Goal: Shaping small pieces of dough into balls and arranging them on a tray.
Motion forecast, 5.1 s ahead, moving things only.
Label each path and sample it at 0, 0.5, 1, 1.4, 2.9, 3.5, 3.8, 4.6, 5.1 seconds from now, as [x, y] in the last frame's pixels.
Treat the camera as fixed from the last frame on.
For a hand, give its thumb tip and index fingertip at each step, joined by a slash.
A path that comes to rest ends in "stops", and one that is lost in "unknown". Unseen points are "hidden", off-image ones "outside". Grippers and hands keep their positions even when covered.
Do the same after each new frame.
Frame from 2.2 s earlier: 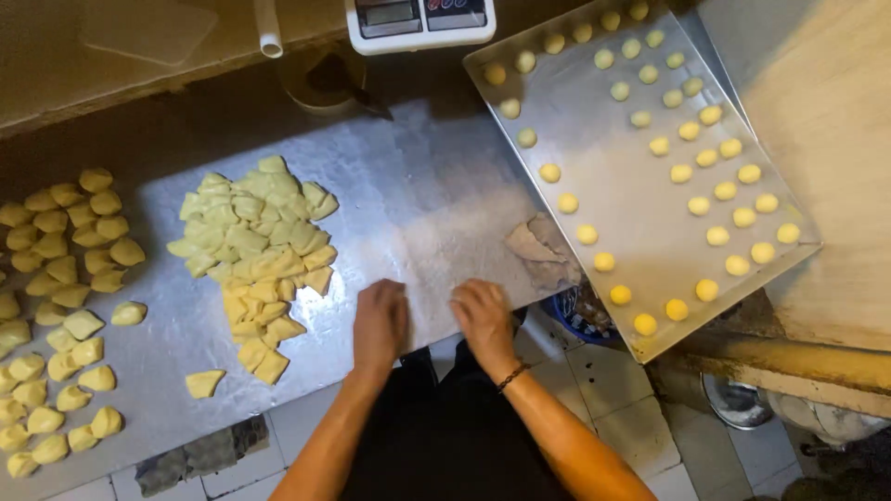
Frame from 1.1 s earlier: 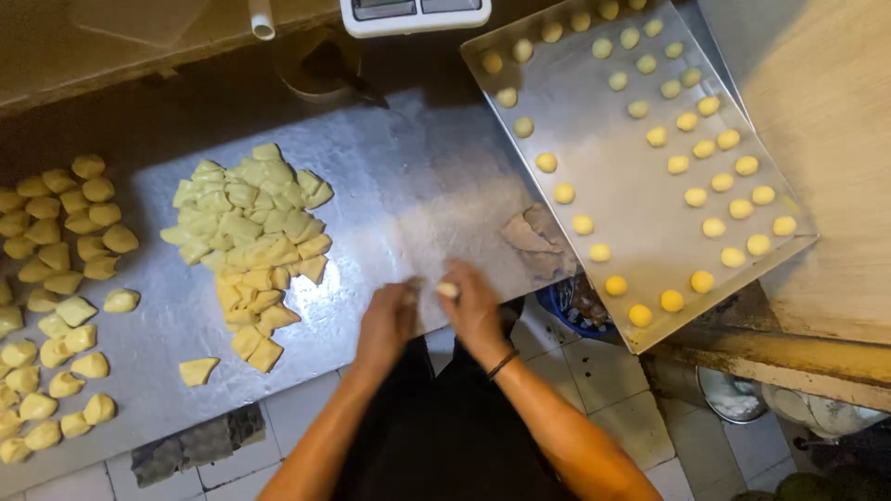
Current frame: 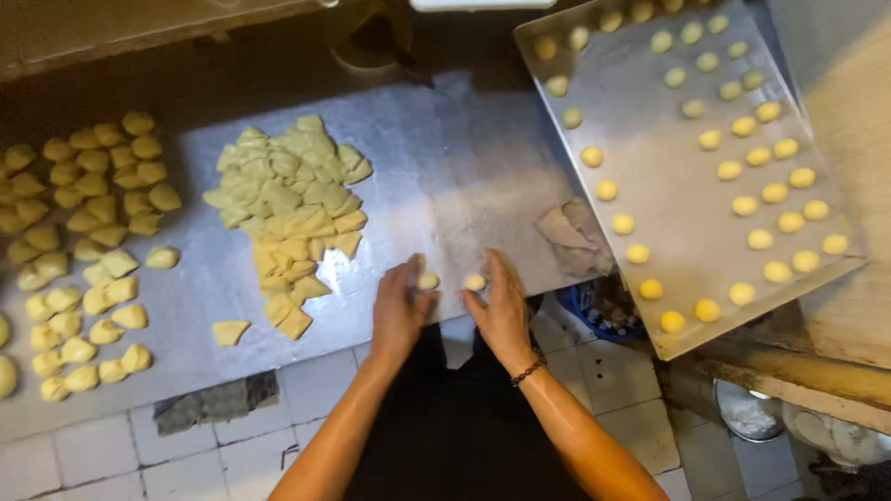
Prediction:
small yellow dough ball: [427, 281] [451, 278] [680, 273] [693, 276] stops
small yellow dough ball: [475, 283] [561, 280] [724, 256] stops
small yellow dough piece: [277, 309] hidden hidden hidden [267, 332] hidden hidden hidden hidden
small yellow dough piece: [294, 324] [294, 324] [294, 324] [294, 324] [416, 281] [510, 259] [498, 272] hidden hidden
left hand: [435, 300]/[420, 259] [463, 285]/[440, 246] [667, 284]/[698, 240] [681, 293]/[705, 232] [267, 347]/[264, 329] [421, 291]/[424, 275] [418, 304]/[425, 287] [421, 269]/[426, 251] [433, 280]/[439, 265]
right hand: [461, 297]/[482, 256] [553, 291]/[575, 255] [705, 272]/[742, 225] [717, 272]/[756, 217] [428, 294]/[418, 270] [509, 261]/[511, 254] [493, 281]/[495, 270] [480, 274]/[480, 262] [463, 295]/[463, 286]

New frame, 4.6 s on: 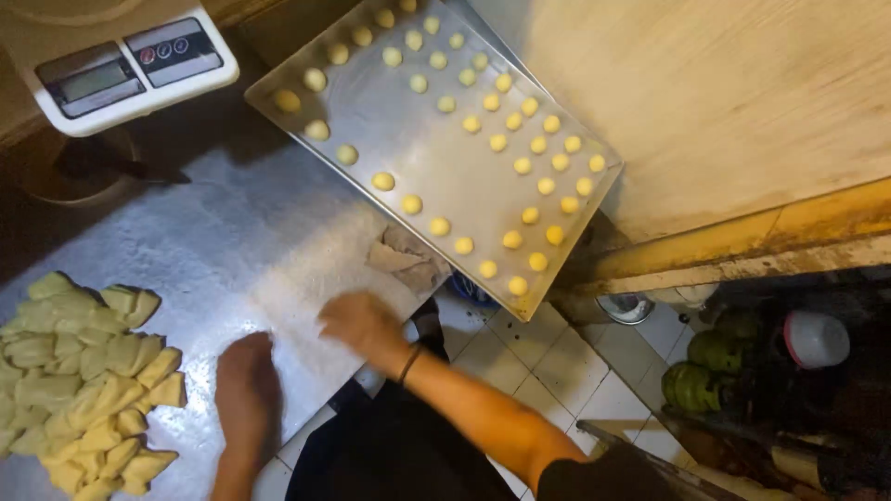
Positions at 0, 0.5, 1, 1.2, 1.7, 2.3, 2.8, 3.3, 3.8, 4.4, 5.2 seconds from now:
small yellow dough piece: hidden hidden [221, 361] hidden hidden hidden hidden hidden hidden [265, 356] hidden
small yellow dough piece: hidden hidden [369, 295] [358, 308] [332, 342] [341, 318] [348, 301] [348, 307] [348, 312] [337, 324] [322, 339]
left hand: [269, 365]/[266, 343] [288, 368]/[287, 349] [243, 378]/[235, 363] [259, 363]/[254, 344] [282, 373]/[275, 353] [260, 354]/[263, 340] [261, 366]/[261, 351] [284, 358]/[286, 343] [265, 375]/[257, 352] [280, 359]/[273, 345] [296, 355]/[296, 341]
right hand: [329, 338]/[323, 327] [322, 369]/[317, 360] [356, 314]/[355, 298] [337, 318]/[326, 307] [334, 355]/[328, 347] [339, 319]/[337, 308] [347, 320]/[344, 299] [319, 343]/[316, 338] [341, 323]/[340, 307] [327, 339]/[326, 333] [315, 343]/[308, 328]

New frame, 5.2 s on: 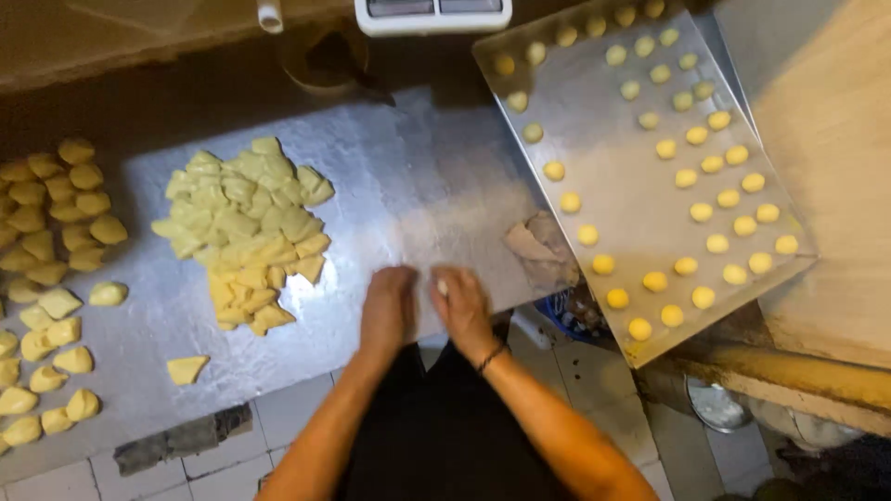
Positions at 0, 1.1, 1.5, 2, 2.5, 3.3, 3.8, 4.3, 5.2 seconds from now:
small yellow dough piece: hidden [576, 265] [643, 246] stops
small yellow dough piece: [443, 287] [632, 244] [674, 230] stops
small yellow dough piece: [310, 267] [310, 267] [310, 267] [310, 267] [310, 267] [483, 251] hidden hidden hidden
left hand: [410, 289]/[414, 278] [576, 280]/[571, 238] [629, 256]/[653, 211] [558, 270]/[557, 228] [227, 352]/[177, 352] [415, 289]/[417, 269] [391, 276]/[391, 263] [402, 284]/[410, 271] [397, 279]/[398, 266]
right hand: [432, 287]/[434, 272] [620, 257]/[653, 213] [658, 240]/[693, 196] [688, 251]/[730, 210] [399, 305]/[387, 278] [471, 281]/[470, 260] [477, 265]/[477, 262] [448, 292]/[442, 280] [447, 277]/[449, 270]

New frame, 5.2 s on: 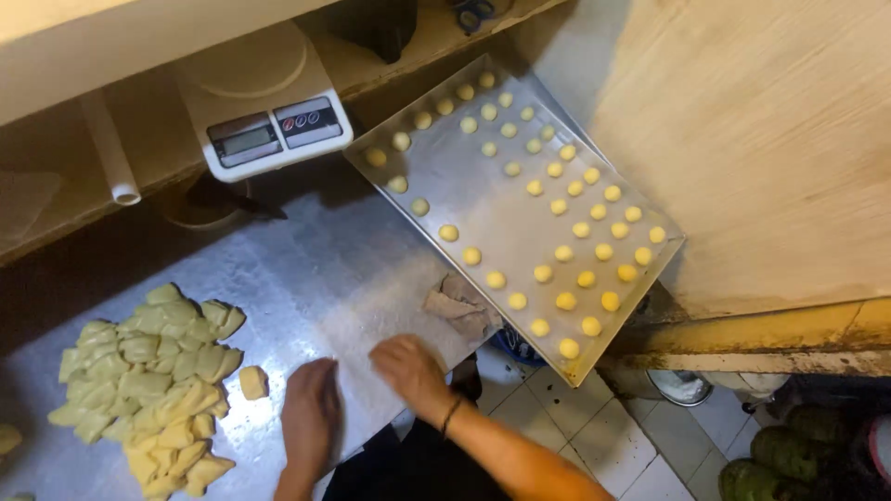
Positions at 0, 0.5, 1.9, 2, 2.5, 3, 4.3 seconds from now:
small yellow dough piece: hidden [392, 373] [390, 358] [398, 360] [385, 371] [382, 375] [551, 229]
left hand: [331, 380]/[329, 366] [329, 398]/[331, 381] [332, 387]/[335, 374] [324, 385]/[327, 373] [342, 401]/[339, 381] [338, 394]/[343, 379] [511, 279]/[500, 234]
right hand: [379, 361]/[379, 354] [387, 385]/[384, 379] [384, 366]/[380, 352] [386, 366]/[385, 351] [379, 377]/[383, 355] [376, 378]/[374, 359] [543, 239]/[571, 194]

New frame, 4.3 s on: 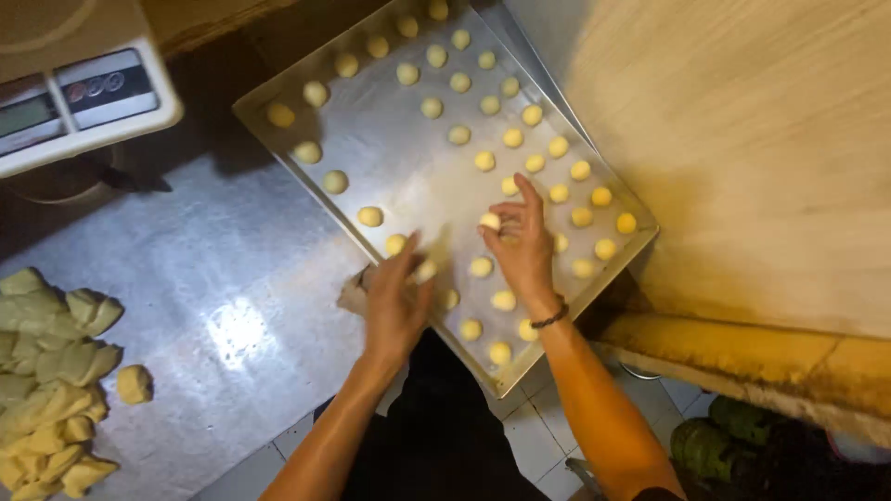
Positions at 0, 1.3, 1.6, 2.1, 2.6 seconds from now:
small yellow dough piece: [425, 270] [447, 242] stops
small yellow dough piece: [134, 384] [134, 384] [134, 384] [306, 348] hidden
left hand: [430, 285]/[415, 235] [198, 435]/[183, 426] [81, 402]/[20, 381] [235, 412]/[212, 390] [206, 381]/[211, 359]
right hand: [478, 233]/[515, 181] [381, 284]/[377, 239] [155, 396]/[123, 353] [300, 367]/[292, 353] [291, 368]/[290, 360]

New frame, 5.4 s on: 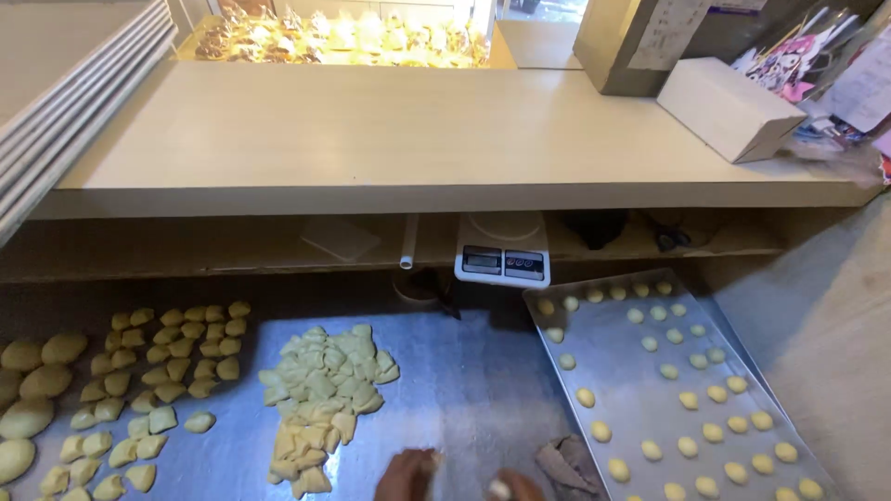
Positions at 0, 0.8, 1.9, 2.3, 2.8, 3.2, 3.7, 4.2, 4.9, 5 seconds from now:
small yellow dough piece: [437, 458] hidden hidden hidden [439, 462] [525, 438] [634, 409] stops
small yellow dough piece: [498, 488] hidden [507, 476] [496, 480] [479, 484] [572, 447] [681, 404] [666, 403] stops
left hand: [427, 466]/[429, 456] [445, 484]/[450, 466] [427, 468]/[432, 451] [445, 475]/[452, 468] [443, 485]/[438, 437] [445, 478]/[445, 452] [628, 430]/[631, 376] [631, 433]/[642, 391] [503, 495]/[501, 449] outside/[479, 486]
right hand: [511, 489]/[512, 484] outside/[473, 490] [488, 486]/[503, 463] [473, 486]/[476, 472] [465, 499]/[487, 461] [467, 494]/[465, 466] [667, 409]/[703, 380] [651, 417]/[680, 375] [681, 455]/[694, 429] [611, 471]/[622, 440]

